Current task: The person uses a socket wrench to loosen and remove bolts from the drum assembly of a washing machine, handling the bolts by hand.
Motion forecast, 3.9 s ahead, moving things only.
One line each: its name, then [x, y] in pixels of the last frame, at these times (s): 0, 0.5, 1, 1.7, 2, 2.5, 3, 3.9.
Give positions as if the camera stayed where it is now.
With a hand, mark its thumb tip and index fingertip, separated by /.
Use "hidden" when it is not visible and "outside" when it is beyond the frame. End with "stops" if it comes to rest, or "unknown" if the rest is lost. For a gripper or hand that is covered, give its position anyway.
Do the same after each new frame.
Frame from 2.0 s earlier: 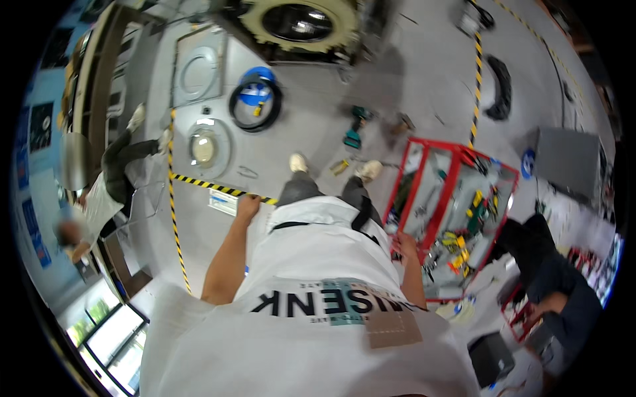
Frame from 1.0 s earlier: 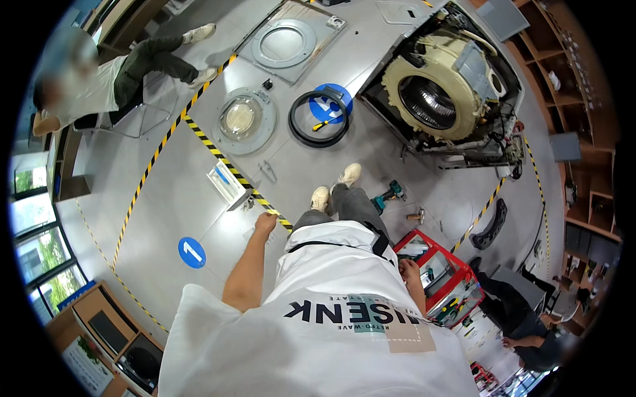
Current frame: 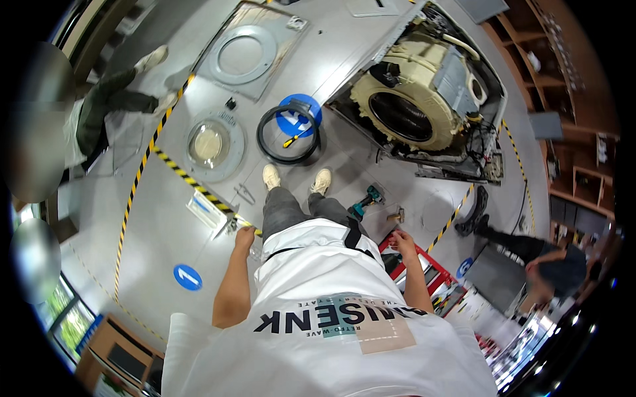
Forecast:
left hand: [252, 228]/[251, 230] [211, 194]/[211, 194] [216, 187]/[214, 186] [372, 117]/[366, 110] [442, 116]/[449, 99] [443, 114]/[459, 99] [454, 114]/[463, 108] [454, 111]/[457, 111]
right hand: [395, 233]/[392, 233] [347, 250]/[346, 249] [340, 248]/[338, 249] [378, 254]/[374, 256] [387, 255]/[382, 255] [379, 257]/[373, 258] [380, 246]/[373, 248] [368, 253]/[361, 254]

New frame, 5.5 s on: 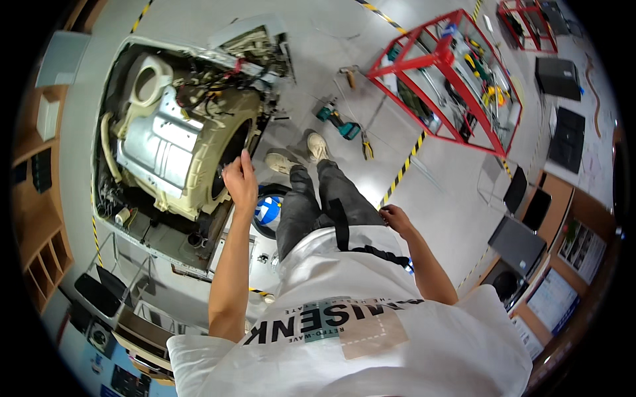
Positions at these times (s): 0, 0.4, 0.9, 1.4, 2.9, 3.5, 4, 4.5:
steel T-handle socket wrench: [469, 87] [469, 87] [469, 87] [469, 87] [497, 119] [363, 234] [307, 176] [280, 150]
left hand: [246, 155]/[247, 167] [256, 210]/[252, 209] [299, 203]/[292, 203] [304, 206]/[299, 206] [372, 246]/[368, 245] [331, 229]/[342, 216] [286, 169]/[294, 159] [264, 143]/[270, 140]
right hand: [381, 212]/[381, 213] [394, 219]/[393, 220] [426, 215]/[422, 218] [428, 228]/[425, 230] [502, 131]/[498, 130] [395, 230]/[387, 232] [337, 184]/[330, 183] [303, 156]/[297, 155]

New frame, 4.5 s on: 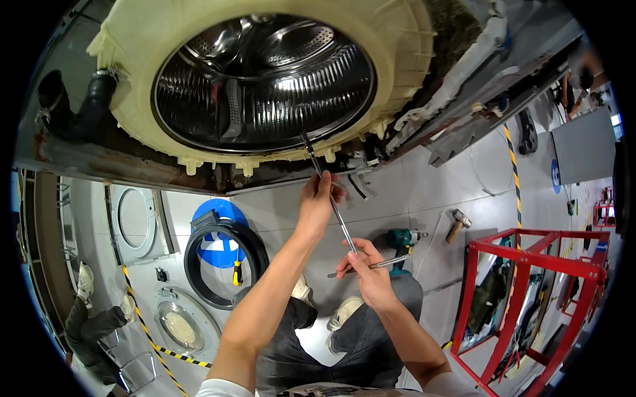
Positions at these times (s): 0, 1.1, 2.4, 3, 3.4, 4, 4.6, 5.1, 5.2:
steel T-handle socket wrench: [335, 207] [319, 231] [407, 141] [439, 63] outside outside outside outside outside
left hand: [327, 170]/[338, 180] [326, 188]/[330, 196] [311, 153]/[302, 136] [316, 154]/[304, 134] [317, 153]/[306, 133] [313, 155]/[304, 137] [258, 104]/[269, 103] [355, 71]/[228, 147] [302, 118]/[280, 160]
right hand: [352, 255]/[345, 244] [343, 263]/[339, 254] [461, 277]/[450, 252] [527, 236]/[511, 179] [549, 14]/[519, 0] [377, 45]/[381, 21] [362, 37]/outside [369, 33]/outside [377, 44]/outside

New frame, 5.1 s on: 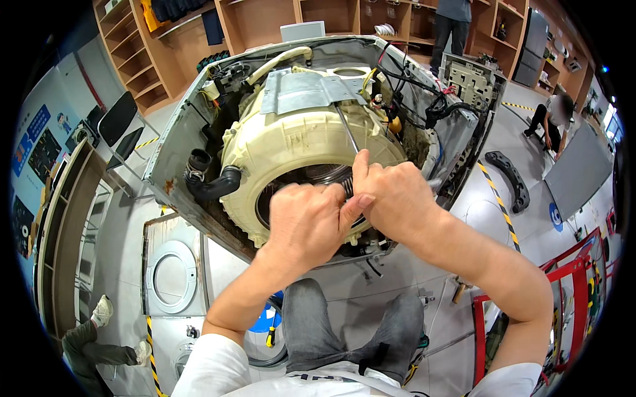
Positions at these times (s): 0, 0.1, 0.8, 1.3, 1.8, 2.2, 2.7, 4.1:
steel T-handle socket wrench: [353, 141] [354, 144] [369, 165] [377, 162] [388, 158] [365, 159] [370, 141] [347, 150]
left hand: [367, 202]/[339, 215] [361, 207]/[349, 220] [337, 159]/[366, 188] [369, 133]/[376, 149] [371, 126]/[383, 139] [357, 116]/[363, 132] [357, 113]/[366, 129] [346, 109]/[348, 125]
right hand: [370, 187]/[367, 156] [372, 189]/[366, 162] [382, 190]/[394, 169] [385, 213]/[387, 190] [380, 178]/[383, 157] [388, 199]/[389, 186] [398, 189]/[382, 155] [345, 216]/[372, 171]

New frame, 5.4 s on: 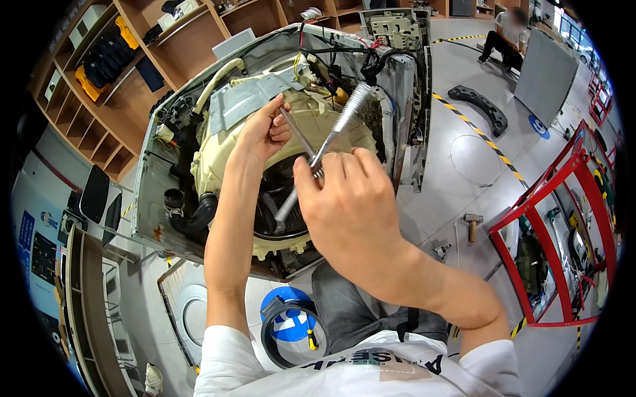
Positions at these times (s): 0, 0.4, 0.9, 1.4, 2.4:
steel T-handle socket wrench: [302, 140] [296, 139] [288, 132] [304, 130] [306, 134]
right hand: [319, 185]/[315, 160] [306, 177]/[314, 149] [304, 200]/[300, 178] [324, 149]/[293, 165] [347, 149]/[299, 166]

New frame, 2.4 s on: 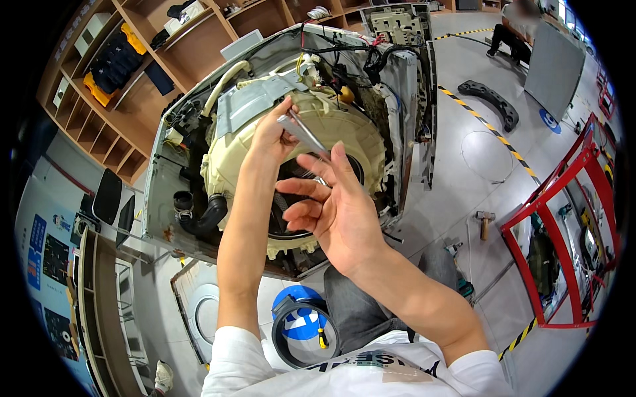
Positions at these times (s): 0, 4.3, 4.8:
steel T-handle socket wrench: [309, 134] hidden [354, 82]
left hand: [288, 97]/[293, 110] [315, 68]/[326, 65] [319, 69]/[333, 70]
right hand: [346, 149]/[301, 166] [382, 132]/[375, 112] [352, 103]/[341, 94]

